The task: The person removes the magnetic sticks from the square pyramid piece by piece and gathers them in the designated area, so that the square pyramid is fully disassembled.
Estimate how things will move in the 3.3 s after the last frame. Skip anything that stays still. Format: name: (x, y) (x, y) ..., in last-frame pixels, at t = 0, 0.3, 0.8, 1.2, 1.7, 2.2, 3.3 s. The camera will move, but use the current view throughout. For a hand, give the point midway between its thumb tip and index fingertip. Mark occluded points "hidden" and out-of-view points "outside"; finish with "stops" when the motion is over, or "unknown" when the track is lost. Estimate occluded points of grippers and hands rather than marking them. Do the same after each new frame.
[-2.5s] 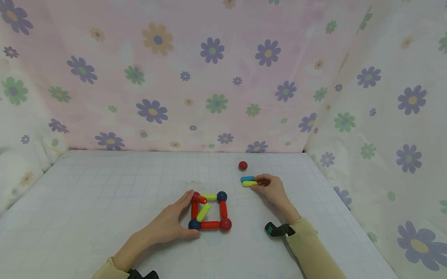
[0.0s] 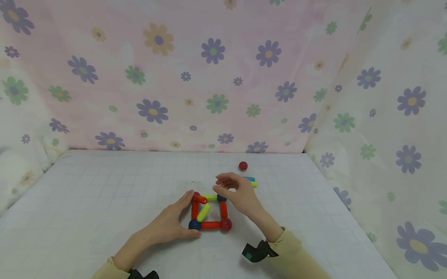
right hand: (218, 185) (213, 192) (205, 201) (204, 201) (206, 199) (211, 196) (213, 195)

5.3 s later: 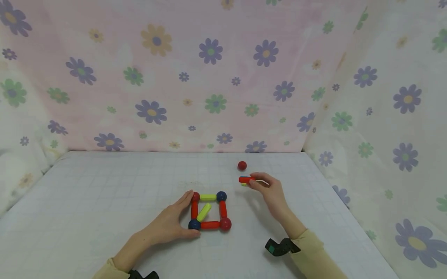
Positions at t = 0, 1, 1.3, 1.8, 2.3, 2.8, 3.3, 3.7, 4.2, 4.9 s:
red magnetic stick: (246, 180) (251, 185) stops
right hand: (254, 178) (260, 182) (260, 185) (259, 187) (259, 187) (259, 187) (261, 182) (240, 180) (216, 199) (206, 212)

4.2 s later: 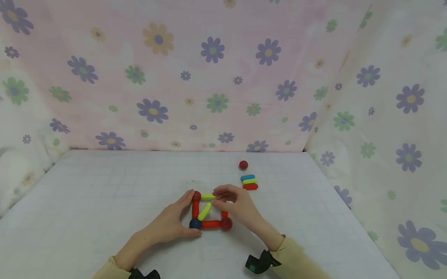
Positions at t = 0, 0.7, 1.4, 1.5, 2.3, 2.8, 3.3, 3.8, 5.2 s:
yellow magnetic stick: (205, 212) (205, 212) (207, 214) (207, 214) (208, 215) (209, 214) (216, 205) (239, 196) (254, 185)
right hand: (217, 198) (207, 211) (206, 218) (206, 218) (207, 219) (208, 217) (215, 208) (237, 198) (260, 185)

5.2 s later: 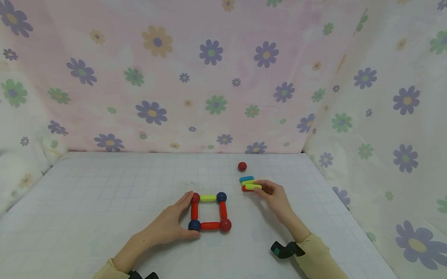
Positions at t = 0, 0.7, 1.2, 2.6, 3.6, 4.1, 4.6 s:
right hand: (258, 186) (259, 191) (258, 192) (258, 194) (232, 178) (222, 191) (219, 196)

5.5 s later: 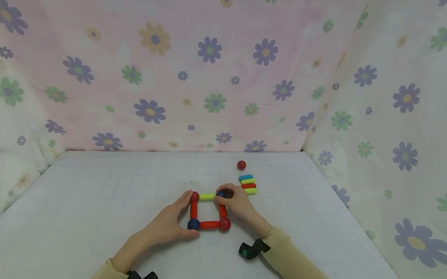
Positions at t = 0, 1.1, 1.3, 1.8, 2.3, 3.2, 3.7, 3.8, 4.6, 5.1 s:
dark blue magnetic ball: (221, 195) (224, 196) (224, 196) (225, 198) (225, 193) (218, 168) (214, 164) stops
right hand: (219, 196) (224, 196) (226, 196) (226, 198) (227, 194) (219, 168) (217, 163) stops

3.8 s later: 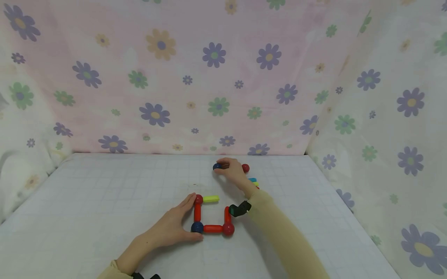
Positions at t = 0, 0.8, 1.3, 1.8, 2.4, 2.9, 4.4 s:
right hand: (220, 167) (222, 166) (223, 166) (228, 167) (233, 199) (231, 210) (230, 211)

